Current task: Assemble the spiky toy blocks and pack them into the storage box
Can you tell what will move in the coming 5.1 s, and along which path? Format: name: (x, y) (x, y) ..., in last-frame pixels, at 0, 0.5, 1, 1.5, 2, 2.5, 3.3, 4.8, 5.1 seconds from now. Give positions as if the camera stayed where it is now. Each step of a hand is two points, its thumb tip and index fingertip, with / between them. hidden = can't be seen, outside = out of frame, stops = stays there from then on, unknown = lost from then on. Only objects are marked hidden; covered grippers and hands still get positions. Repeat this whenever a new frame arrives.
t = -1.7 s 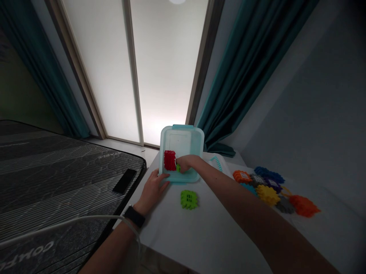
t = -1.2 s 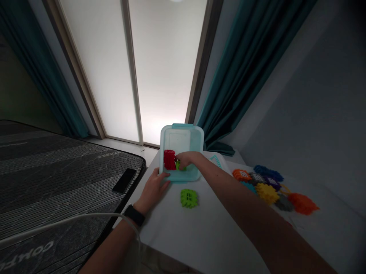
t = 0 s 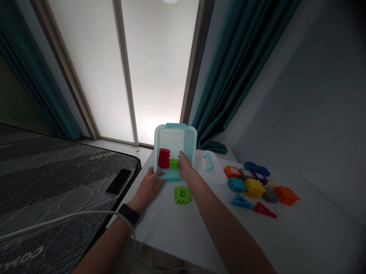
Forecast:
green spiky block: (182, 194) (182, 194) (182, 194) (183, 194) (182, 196) (182, 196) (182, 163) (174, 158) (174, 158)
left hand: (163, 180)/(164, 176) (163, 180)/(164, 175) (163, 180)/(165, 175) (160, 180)/(162, 174) (179, 208)/(184, 192) (180, 206)/(184, 192) (179, 191)/(180, 177) (177, 190)/(179, 177) (176, 190)/(179, 178)
right hand: (166, 165)/(168, 161) (169, 164)/(169, 159) (186, 189)/(181, 181) (187, 207)/(184, 198) (187, 205)/(184, 197) (185, 207)/(184, 198) (178, 168)/(181, 164) (176, 156)/(175, 152) (177, 154)/(173, 154)

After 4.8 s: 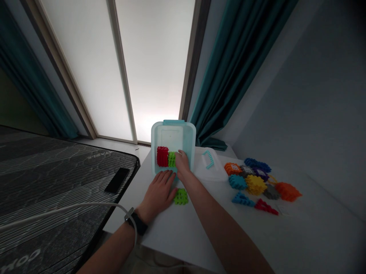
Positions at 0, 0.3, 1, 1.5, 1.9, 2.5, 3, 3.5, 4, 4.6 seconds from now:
green spiky block: (181, 196) (181, 196) (181, 196) (181, 196) (181, 196) (180, 196) (180, 197) (181, 195) (186, 187) (175, 153)
left hand: (176, 189)/(178, 176) (175, 189)/(178, 176) (173, 189)/(176, 176) (172, 189)/(176, 178) (173, 189)/(176, 178) (176, 208)/(178, 194) (177, 202)/(176, 193) (181, 199)/(182, 198) (176, 195)/(179, 181) (174, 196)/(178, 184)
right hand: (175, 154)/(174, 150) (176, 151)/(171, 152) (175, 162)/(175, 154) (173, 168)/(170, 162) (175, 166)/(173, 157) (186, 207)/(181, 195) (186, 204)/(183, 195) (190, 198)/(186, 194) (192, 193)/(186, 189) (179, 157)/(176, 150)

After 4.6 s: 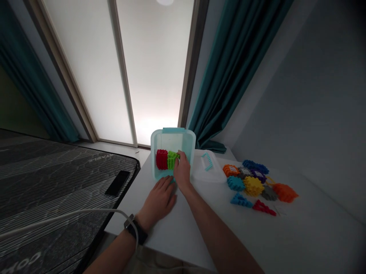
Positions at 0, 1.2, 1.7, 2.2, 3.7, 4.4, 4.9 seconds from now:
right hand: (178, 159)/(176, 152) (173, 159)/(174, 152) (172, 160)/(173, 153) (172, 157)/(175, 151) (168, 156)/(166, 149) (163, 156)/(161, 153) (176, 163)/(173, 155)

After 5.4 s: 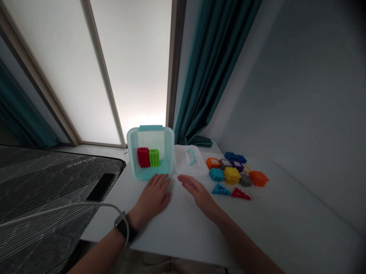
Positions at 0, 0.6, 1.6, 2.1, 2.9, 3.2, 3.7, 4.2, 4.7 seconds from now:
dark blue spiky block: (240, 159) (240, 159) (244, 157) (241, 159) (251, 160) (234, 166) (204, 169) (189, 176) (176, 168)
left hand: (167, 194)/(173, 182) (200, 186)/(205, 184) (235, 170)/(238, 169) (233, 171)/(238, 169) (236, 163)/(234, 164) (232, 161)/(229, 166) (206, 173)/(203, 169) (183, 180)/(185, 171) (162, 188)/(164, 178)
right hand: (184, 183)/(179, 177) (217, 185)/(209, 183) (249, 162)/(244, 152) (245, 165)/(236, 154) (254, 168)/(246, 155) (237, 174)/(232, 162) (212, 175)/(209, 164) (193, 179)/(192, 177) (177, 170)/(178, 169)

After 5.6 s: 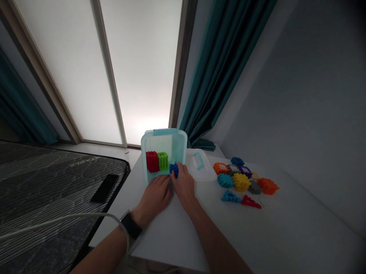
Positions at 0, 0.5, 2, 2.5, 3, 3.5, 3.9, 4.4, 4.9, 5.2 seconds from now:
dark blue spiky block: (174, 170) (176, 168) (172, 162) stops
left hand: (168, 189)/(174, 179) (173, 181)/(176, 171) (170, 183)/(174, 176) (169, 185)/(173, 176) (169, 185)/(171, 178) (169, 185)/(172, 175) (172, 184)/(175, 175) (174, 180)/(174, 172) (177, 180)/(175, 171) (176, 182)/(176, 172)
right hand: (174, 171)/(175, 164) (179, 178)/(177, 164) (173, 168)/(169, 164) (174, 172)/(169, 166) (171, 169)/(169, 164) (174, 167)/(170, 164) (185, 171)/(179, 169) (180, 164)/(181, 166) stops

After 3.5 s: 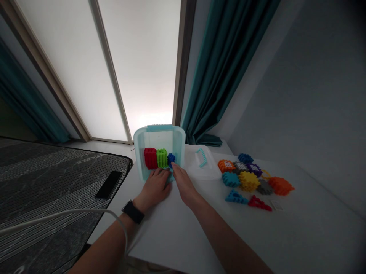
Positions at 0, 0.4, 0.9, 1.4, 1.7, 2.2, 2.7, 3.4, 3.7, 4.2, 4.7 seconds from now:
left hand: (168, 184)/(173, 173) (172, 183)/(175, 173) (174, 179)/(174, 170) (177, 179)/(176, 170) (176, 181)/(177, 171) (175, 182)/(177, 172) (193, 187)/(197, 183) (226, 171)/(232, 169) (234, 164)/(236, 165) (242, 170)/(244, 169) (241, 168)/(244, 168)
right hand: (173, 165)/(169, 162) (184, 170)/(178, 167) (180, 163)/(181, 165) (181, 164)/(181, 167) (181, 165)/(180, 168) (183, 166)/(179, 164) (204, 180)/(197, 175) (254, 196)/(245, 190) (267, 197)/(257, 192) (268, 170)/(261, 163) (239, 157)/(242, 155)

